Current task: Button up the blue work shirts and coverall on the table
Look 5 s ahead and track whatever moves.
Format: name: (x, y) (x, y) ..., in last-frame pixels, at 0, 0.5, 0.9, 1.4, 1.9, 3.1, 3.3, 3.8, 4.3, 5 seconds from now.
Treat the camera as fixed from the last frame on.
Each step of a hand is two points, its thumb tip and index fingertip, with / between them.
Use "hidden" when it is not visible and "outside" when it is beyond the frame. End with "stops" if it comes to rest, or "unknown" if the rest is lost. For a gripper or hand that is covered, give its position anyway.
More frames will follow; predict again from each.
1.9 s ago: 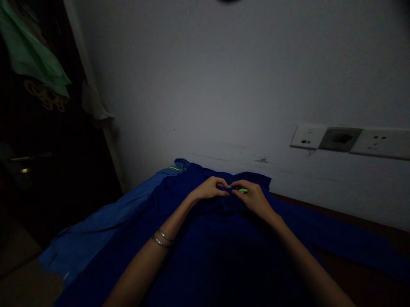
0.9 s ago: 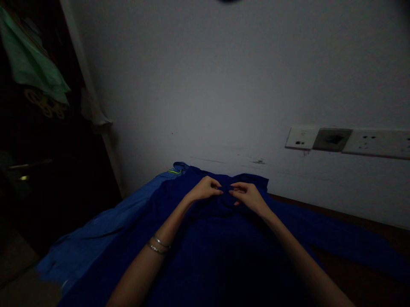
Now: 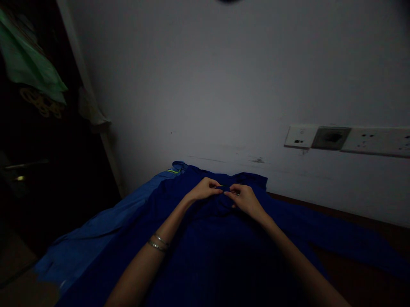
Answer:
left hand: (223, 192)/(223, 193) (221, 190)/(221, 191) (222, 191)/(221, 191) (224, 190)/(225, 190) (227, 186)/(228, 186) (231, 199)/(232, 196) (226, 183)/(227, 180) (227, 186)/(231, 185) (226, 185)/(227, 185) (223, 190)/(224, 191)
right hand: (225, 192)/(228, 196) (226, 191)/(227, 193) (226, 190)/(227, 193) (229, 189)/(229, 192) (231, 187)/(231, 190) (232, 182)/(232, 188) (231, 182)/(230, 185) (230, 183)/(230, 183) (229, 184)/(231, 185) (226, 189)/(227, 189)

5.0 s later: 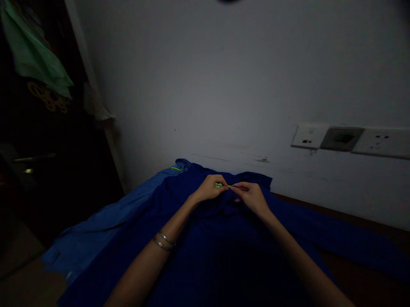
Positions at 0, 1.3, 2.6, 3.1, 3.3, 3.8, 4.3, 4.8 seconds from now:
right hand: (231, 188)/(231, 187) (233, 193)/(232, 195) (233, 192)/(231, 197) (234, 192)/(229, 194) (233, 191)/(229, 193) (232, 190)/(227, 190) (232, 191)/(228, 188) (232, 191)/(230, 189)

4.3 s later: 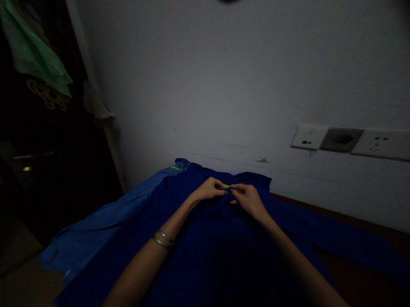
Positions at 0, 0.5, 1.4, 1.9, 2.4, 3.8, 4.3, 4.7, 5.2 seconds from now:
dark blue work shirt with reflective stripes: (216, 237) (216, 236) (216, 237) (216, 237) (216, 238) (215, 237) (215, 240) (209, 240) (205, 252)
left hand: (228, 193)/(228, 193) (227, 192)/(227, 191) (227, 197)/(228, 196) (233, 198)/(232, 195) (233, 200)/(233, 199) (226, 184)/(225, 184) (176, 154)/(173, 158) unknown
right hand: (232, 191)/(227, 188) (232, 191)/(230, 189) (233, 193)/(228, 194) (233, 192)/(232, 193) (233, 194)/(231, 195) (239, 185)/(237, 185) (249, 182)/(247, 183) (250, 185)/(247, 186) (224, 227)/(221, 226)

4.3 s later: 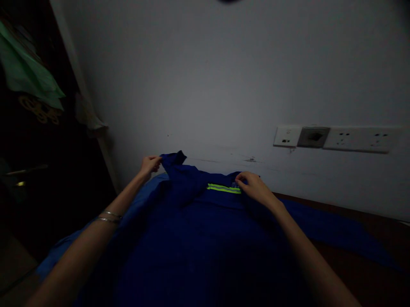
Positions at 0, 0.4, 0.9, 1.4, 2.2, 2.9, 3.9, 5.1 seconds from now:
dark blue work shirt with reflective stripes: (208, 236) (203, 237) (199, 248) (201, 258) (200, 235) (203, 224) stops
right hand: (237, 180)/(235, 181) (238, 183)/(236, 184) (216, 223)/(214, 223) (220, 249)/(216, 232) (229, 189)/(226, 188) (227, 179)/(221, 174) (223, 184)/(218, 183) (217, 189)/(214, 190)

